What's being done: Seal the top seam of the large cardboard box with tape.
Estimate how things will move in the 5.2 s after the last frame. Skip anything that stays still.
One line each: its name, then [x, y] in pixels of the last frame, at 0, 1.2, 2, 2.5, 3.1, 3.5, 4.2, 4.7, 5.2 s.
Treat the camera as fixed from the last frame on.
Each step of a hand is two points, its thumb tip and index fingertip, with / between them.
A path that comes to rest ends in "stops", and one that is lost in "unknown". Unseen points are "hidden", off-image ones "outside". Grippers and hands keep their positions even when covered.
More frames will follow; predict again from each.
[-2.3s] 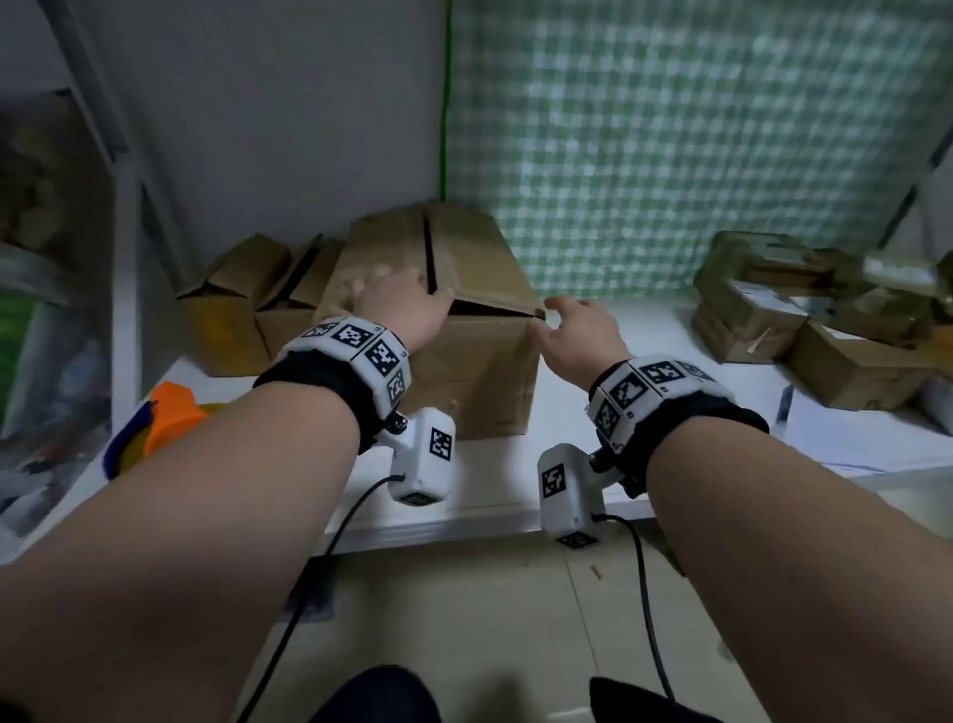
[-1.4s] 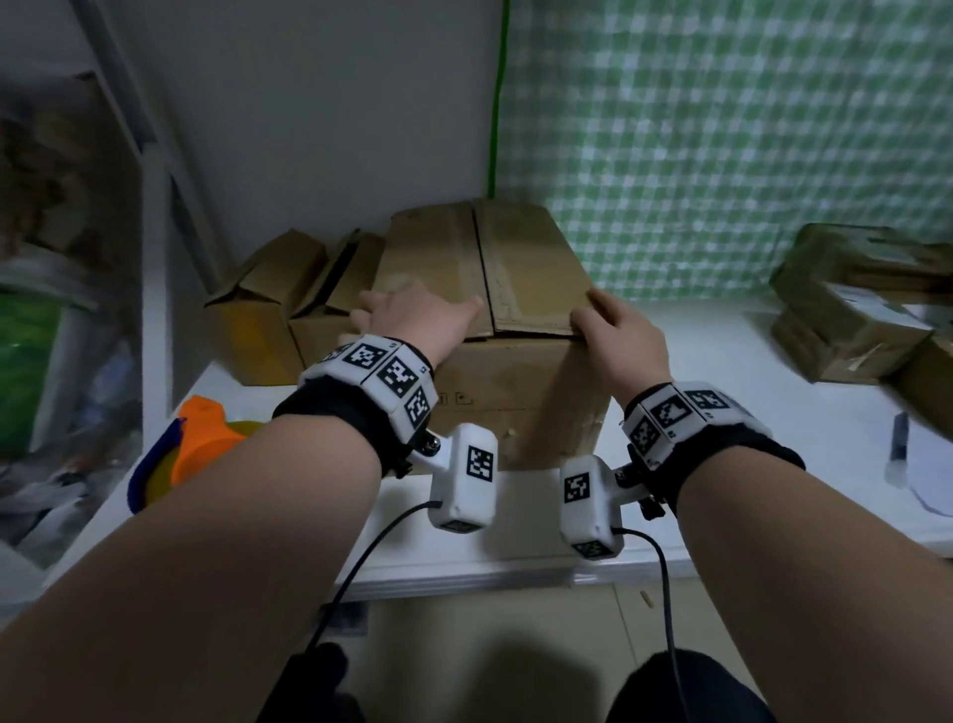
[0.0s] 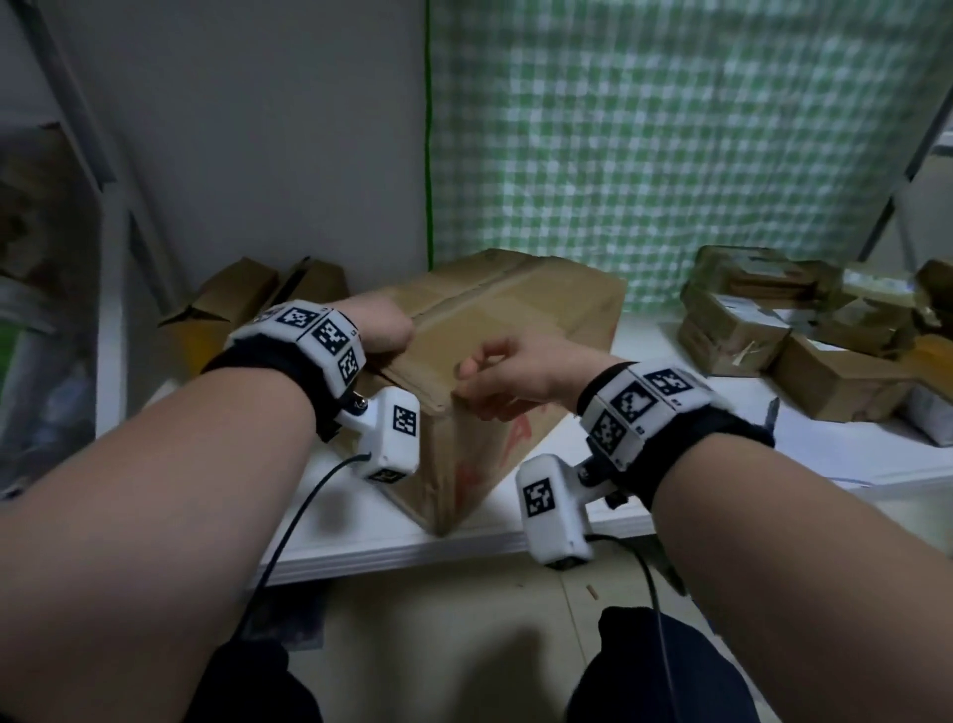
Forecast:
large cardboard box with red KANS lettering: [484, 380] [508, 395] [503, 391] [548, 380] [542, 381] [515, 406] stops
orange and blue tape dispenser with yellow roll: hidden hidden hidden hidden [214, 425] [300, 236] [535, 214] [538, 223] [536, 273]
left hand: [404, 346]/[403, 355] [386, 405]/[449, 320] [357, 307]/[346, 325] unknown
right hand: [456, 395]/[462, 380] [492, 361]/[516, 308] [431, 316]/[484, 325] [289, 362]/[320, 349] [298, 324]/[315, 325] [401, 241]/[404, 272] [599, 188]/[543, 212] [606, 159]/[558, 196] [523, 217]/[535, 250]

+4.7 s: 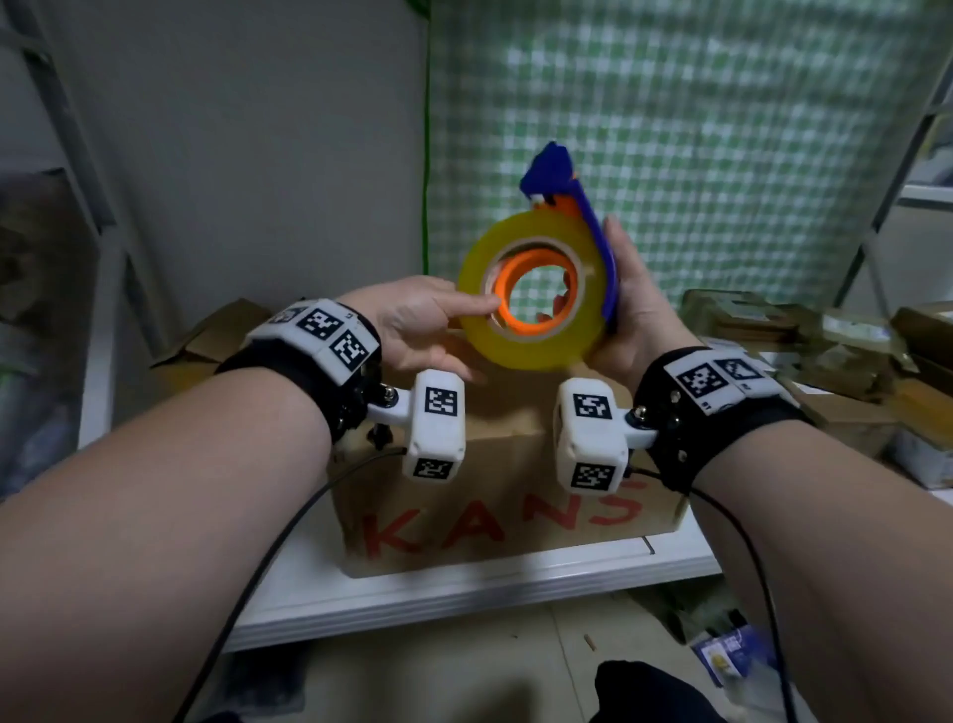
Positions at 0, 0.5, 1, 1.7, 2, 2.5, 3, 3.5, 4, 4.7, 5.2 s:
orange and blue tape dispenser with yellow roll: [538, 280] [535, 326] [507, 326] [532, 341] [519, 338] [503, 312] [460, 313] [424, 320] [416, 327] [403, 338] [402, 343]
left hand: [504, 301]/[512, 309] [468, 240]/[468, 263] [423, 283]/[425, 280] [365, 302]/[367, 309] [364, 324]/[363, 331] [342, 280]/[350, 304] [304, 319]/[322, 339] [296, 371]/[299, 365] [294, 379]/[302, 371] [299, 401]/[289, 388] [333, 406]/[321, 405]
right hand: [601, 222]/[556, 255] [524, 276]/[533, 302] [505, 275]/[513, 312] [500, 297]/[513, 281] [480, 302]/[504, 265] [515, 289]/[497, 239] [472, 301]/[451, 249] [376, 322]/[397, 266] [373, 270]/[388, 278] [363, 321]/[382, 289] [355, 325]/[379, 290]

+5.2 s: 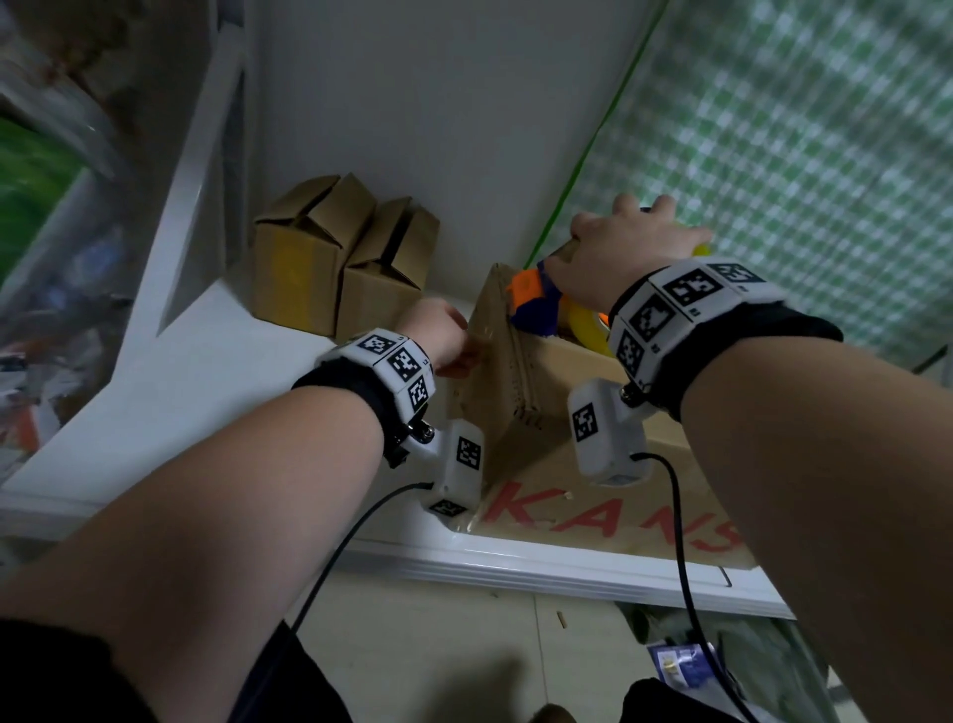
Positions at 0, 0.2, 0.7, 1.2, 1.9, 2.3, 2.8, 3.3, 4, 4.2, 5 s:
large cardboard box with red KANS lettering: [608, 432] [608, 432] [608, 432] [608, 432] [625, 440] [622, 441] [612, 443] [594, 451] [605, 451] [593, 452] [574, 450]
orange and blue tape dispenser with yellow roll: [591, 303] [591, 303] [589, 302] [591, 304] [617, 298] [626, 291] [624, 291] [590, 266] [711, 325] [705, 324] [701, 325]
left hand: [482, 343]/[474, 339] [475, 336]/[467, 346] [508, 269]/[541, 306] [531, 310]/[494, 345] [593, 429]/[521, 371] [570, 381]/[530, 354] [548, 423]/[519, 357] [508, 340]/[493, 312] [528, 395]/[543, 326] [551, 390]/[535, 323] [608, 380]/[538, 312]
right hand: [556, 265]/[579, 233] [556, 261]/[576, 233] [557, 264]/[577, 234] [561, 262]/[581, 234] [587, 229]/[614, 220] [622, 208]/[631, 221] [617, 210]/[643, 220] [585, 191]/[599, 215] [700, 244]/[696, 289] [709, 248]/[710, 288] [704, 256]/[701, 282]

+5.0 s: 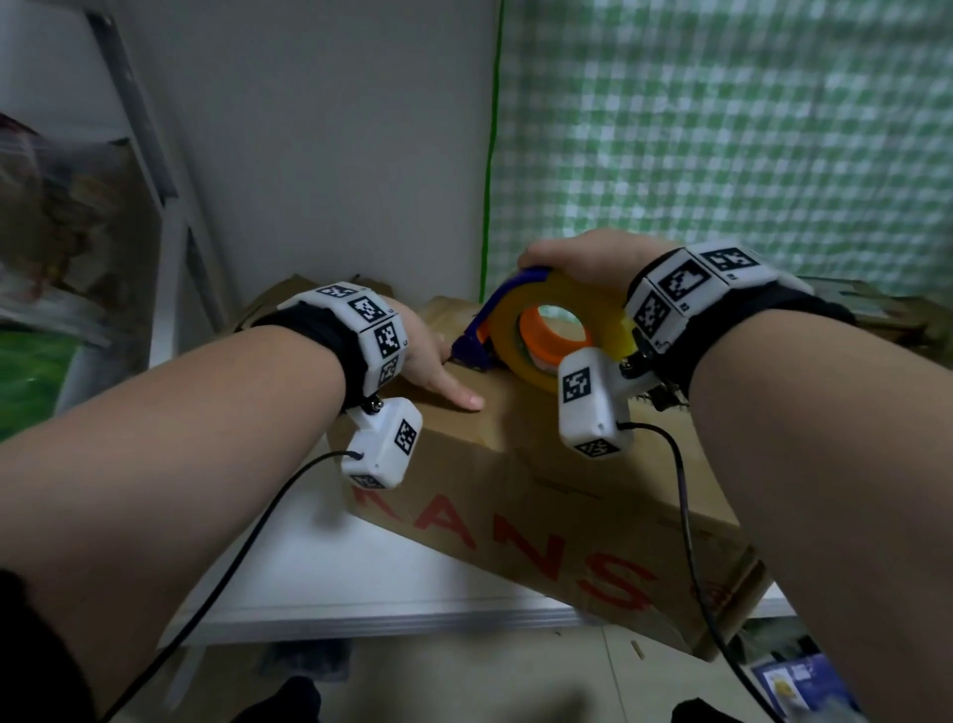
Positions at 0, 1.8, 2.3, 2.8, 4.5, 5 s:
large cardboard box with red KANS lettering: [551, 470] [573, 478] [553, 456] [565, 459] [536, 442] [529, 450]
orange and blue tape dispenser with yellow roll: [548, 329] [633, 340] [622, 328] [686, 343] [679, 344] [652, 342]
left hand: [486, 405]/[442, 353] [499, 474]/[505, 375] [573, 391]/[502, 367] [579, 414]/[527, 360] [732, 514]/[745, 514] [650, 521]/[653, 516]
right hand: [523, 266]/[533, 289] [608, 276]/[628, 297] [596, 255]/[610, 289] [667, 272]/[671, 297] [655, 269]/[677, 279] [632, 253]/[644, 313]

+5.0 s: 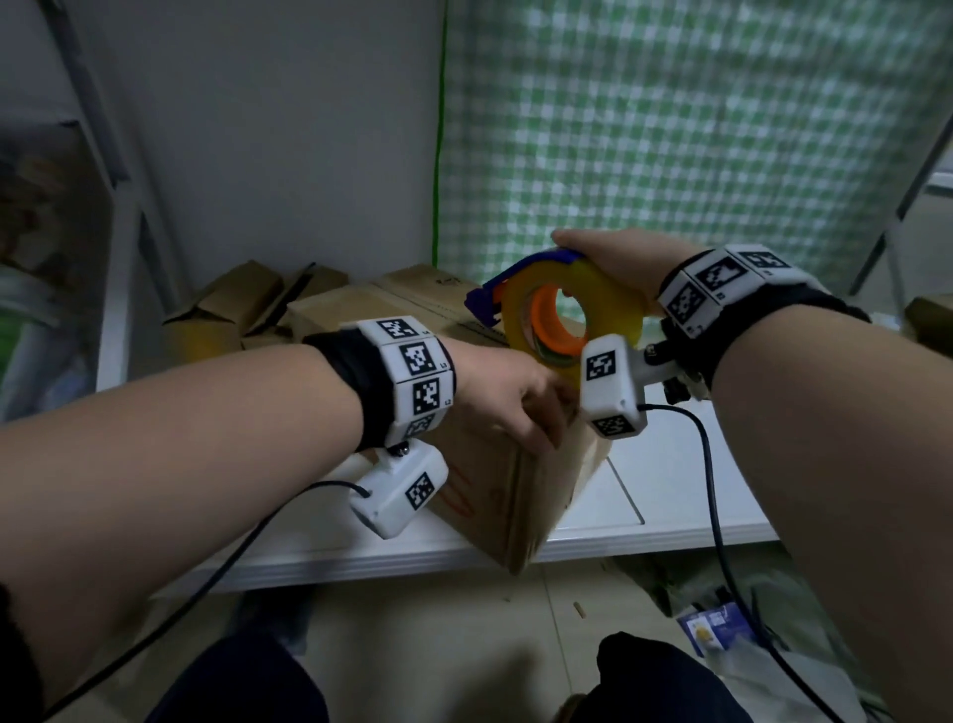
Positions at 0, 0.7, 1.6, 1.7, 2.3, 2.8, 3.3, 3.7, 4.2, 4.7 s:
large cardboard box with red KANS lettering: [462, 402] [475, 414] [487, 416] [485, 410] [490, 414] [498, 414] [495, 413] [498, 411] [486, 408] [488, 398]
orange and blue tape dispenser with yellow roll: [560, 309] [566, 326] [645, 414] [620, 420] [626, 453] [663, 502] [622, 470] [616, 443] [653, 436] [644, 311]
left hand: [553, 447]/[559, 447] [554, 447]/[489, 413] [534, 441]/[491, 407] [517, 437]/[494, 385] [515, 426]/[538, 359] [514, 427]/[547, 361] [553, 388]/[538, 371] [540, 389]/[537, 375] [497, 373]/[497, 368] [475, 358]/[471, 373]
right hand: [541, 234]/[555, 285] [554, 251]/[567, 285] [648, 344]/[661, 393] [638, 357]/[634, 398] [662, 412]/[653, 441] [701, 472]/[679, 491] [645, 409]/[653, 447] [641, 388]/[641, 417] [649, 390]/[648, 396] [625, 291]/[669, 328]

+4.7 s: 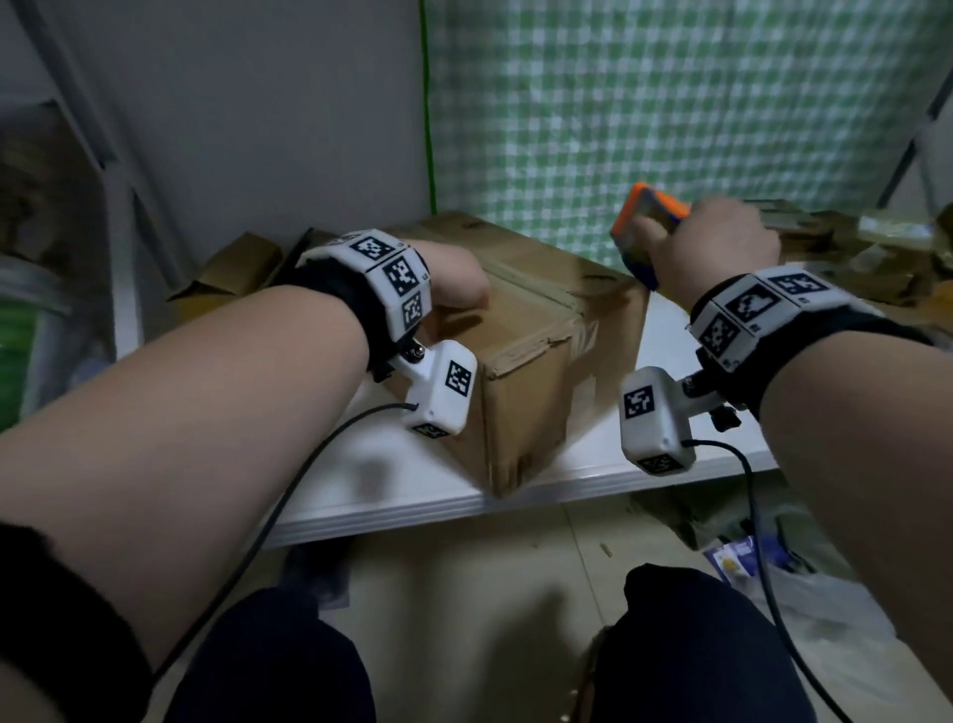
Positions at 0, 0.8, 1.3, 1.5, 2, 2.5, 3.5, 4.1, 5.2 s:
large cardboard box with red KANS lettering: [499, 340] [487, 339] [476, 339] [476, 336] [491, 335] [489, 340] [496, 334] [507, 344] [500, 364]
orange and blue tape dispenser with yellow roll: [655, 239] [579, 262] [573, 262] [592, 259] stops
left hand: [483, 301]/[480, 316] [406, 264]/[369, 251] [415, 262]/[395, 246] [498, 277]/[507, 275] [518, 301]/[513, 276] [574, 353]/[587, 295] [590, 401]/[601, 328] [571, 349]/[580, 335] [504, 382]/[501, 317]
right hand: [634, 214]/[682, 248] [560, 260]/[599, 260] [541, 206]/[536, 220] [507, 294]/[511, 296] [533, 303]/[546, 316] [615, 328]/[617, 354] [639, 299]/[644, 309] [581, 301]/[672, 281] [584, 339]/[637, 328]

